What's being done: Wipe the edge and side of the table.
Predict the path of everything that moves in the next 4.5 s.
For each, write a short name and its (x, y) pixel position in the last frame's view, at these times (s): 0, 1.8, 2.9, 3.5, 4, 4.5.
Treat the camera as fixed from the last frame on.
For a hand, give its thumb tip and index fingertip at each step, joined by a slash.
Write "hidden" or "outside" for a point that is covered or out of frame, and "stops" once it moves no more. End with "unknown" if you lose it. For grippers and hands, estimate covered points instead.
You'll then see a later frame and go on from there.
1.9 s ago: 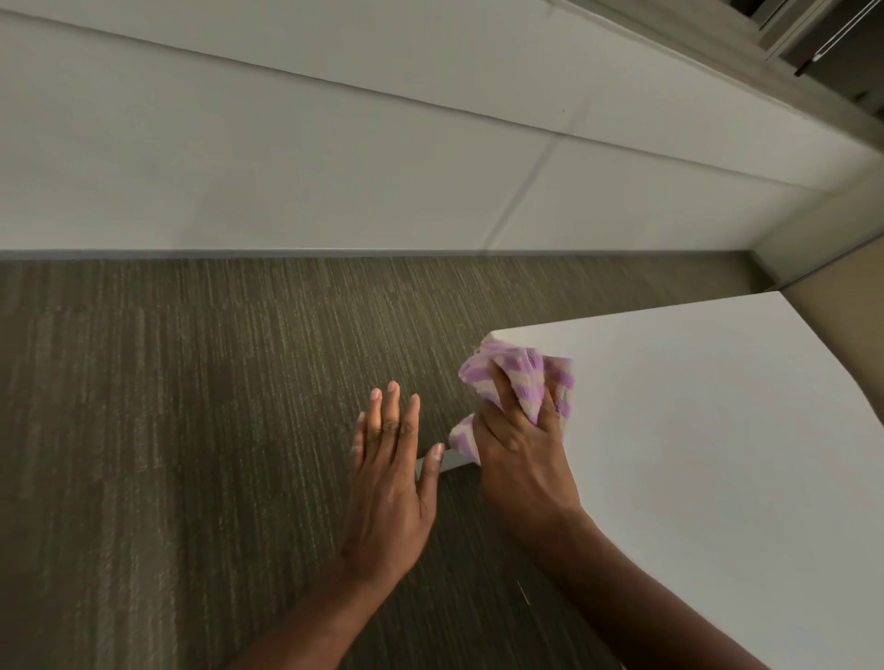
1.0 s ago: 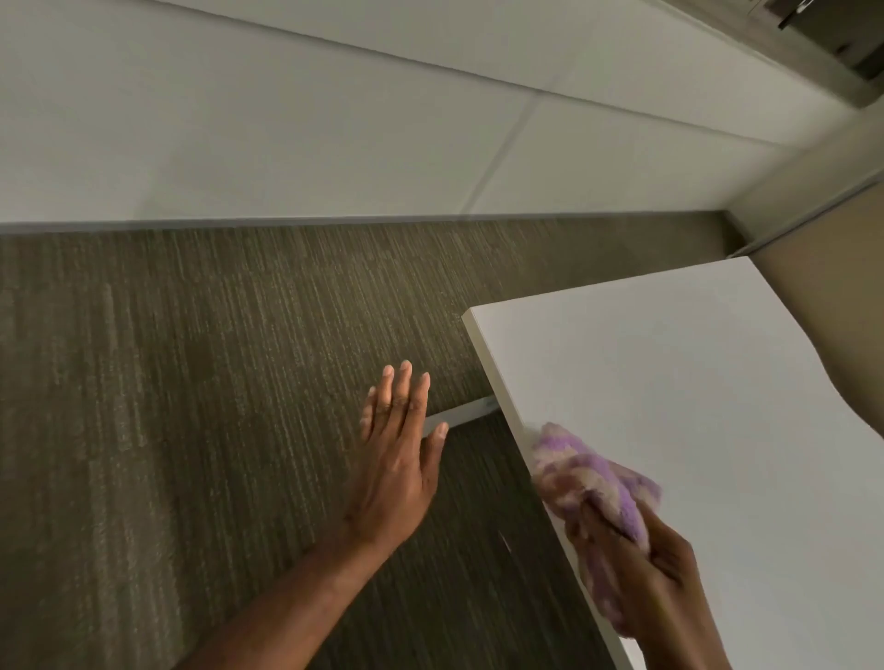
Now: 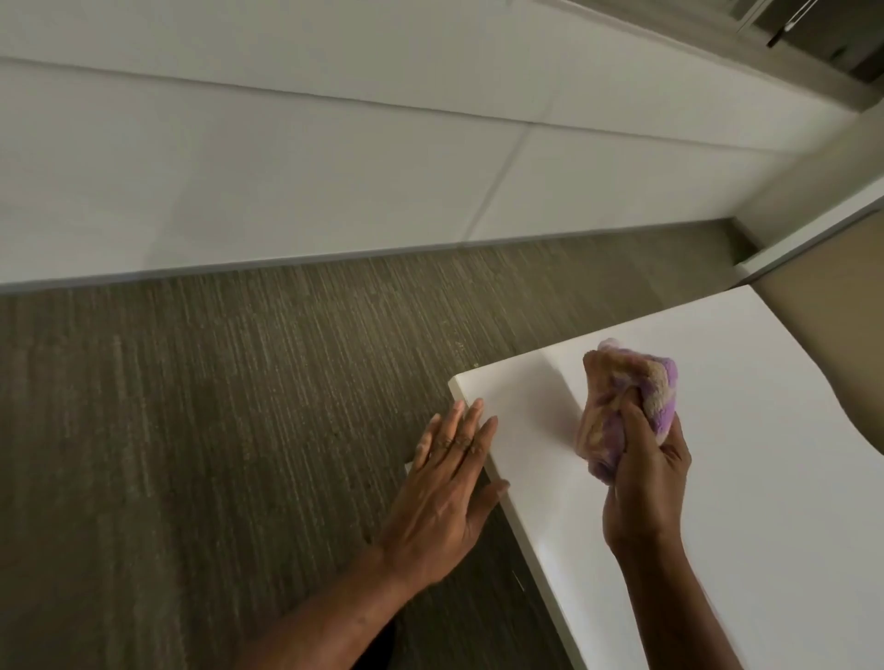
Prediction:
purple and cream zigzag rag: (628, 406) (606, 299) hidden hidden (574, 297) (551, 310)
left hand: (503, 480)/(489, 416) (517, 464)/(524, 417) unknown
right hand: (631, 397)/(635, 374) (571, 309)/(579, 301) unknown

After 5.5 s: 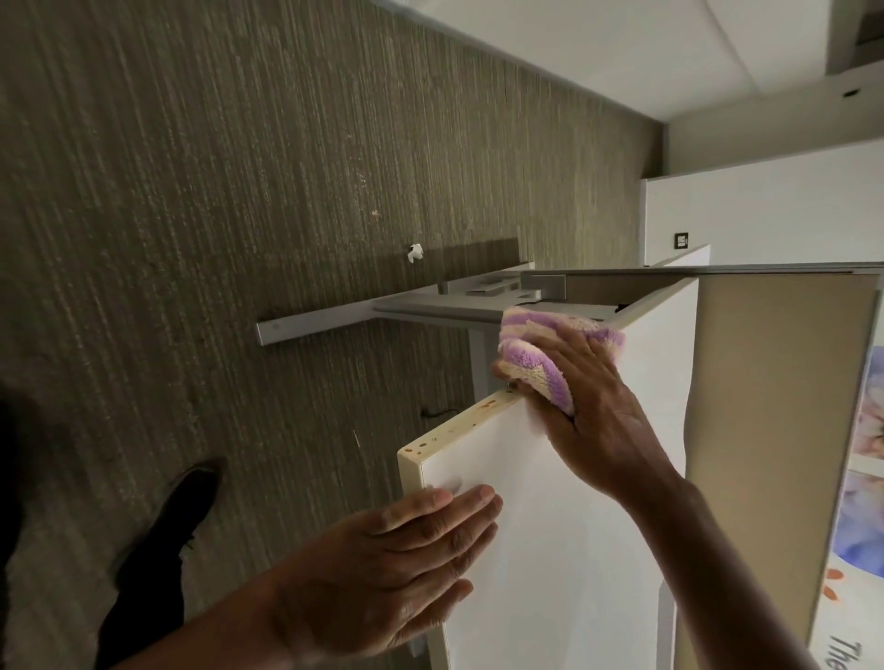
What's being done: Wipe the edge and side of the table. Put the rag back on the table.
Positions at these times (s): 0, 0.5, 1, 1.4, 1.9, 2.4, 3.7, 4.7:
purple and cream zigzag rag: (555, 351) (534, 375) (483, 404) (429, 439) (431, 432) (471, 404) (614, 354) (690, 521)
left hand: (458, 569)/(480, 505) (464, 566)/(486, 506) (465, 578)/(482, 527) (461, 580)/(476, 543) (465, 581)/(477, 539) (465, 579)/(478, 529) (477, 594)/(491, 541) (708, 498)/(647, 488)
right hand: (524, 381)/(511, 351) (513, 403)/(493, 373) (458, 446)/(437, 408) (395, 504)/(370, 444) (413, 498)/(389, 447) (480, 444)/(460, 392) (614, 361)/(598, 341) (605, 566)/(651, 488)

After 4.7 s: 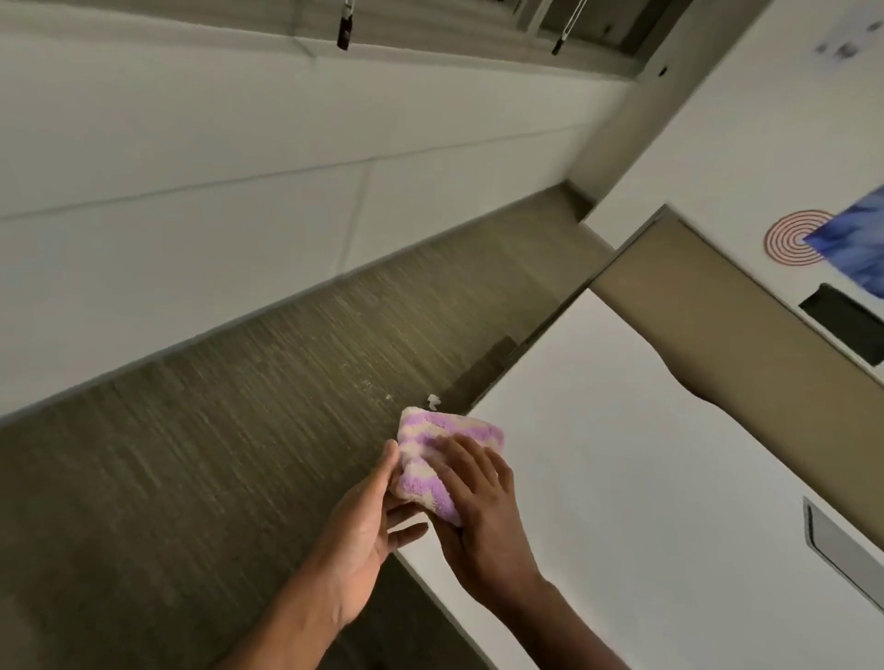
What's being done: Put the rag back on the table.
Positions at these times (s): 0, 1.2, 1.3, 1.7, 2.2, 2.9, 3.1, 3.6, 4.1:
purple and cream zigzag rag: (445, 456) (609, 444) (613, 444) (621, 425) (630, 389) (663, 374) (662, 361) (645, 354) (634, 359)
left hand: (397, 444)/(429, 455) (610, 457)/(586, 440) (614, 461)/(594, 441) (627, 450)/(596, 425) (628, 373)/(588, 375) (643, 357)/(630, 363) (640, 349)/(631, 354) (621, 350)/(619, 341) (612, 356)/(604, 343)
right hand: (422, 498)/(421, 453) (649, 482)/(609, 489) (650, 478)/(618, 484) (643, 454)/(643, 446) (654, 409)/(662, 403) (695, 386)/(697, 390) (688, 373)/(694, 374) (670, 365)/(681, 368) (661, 374)/(660, 376)

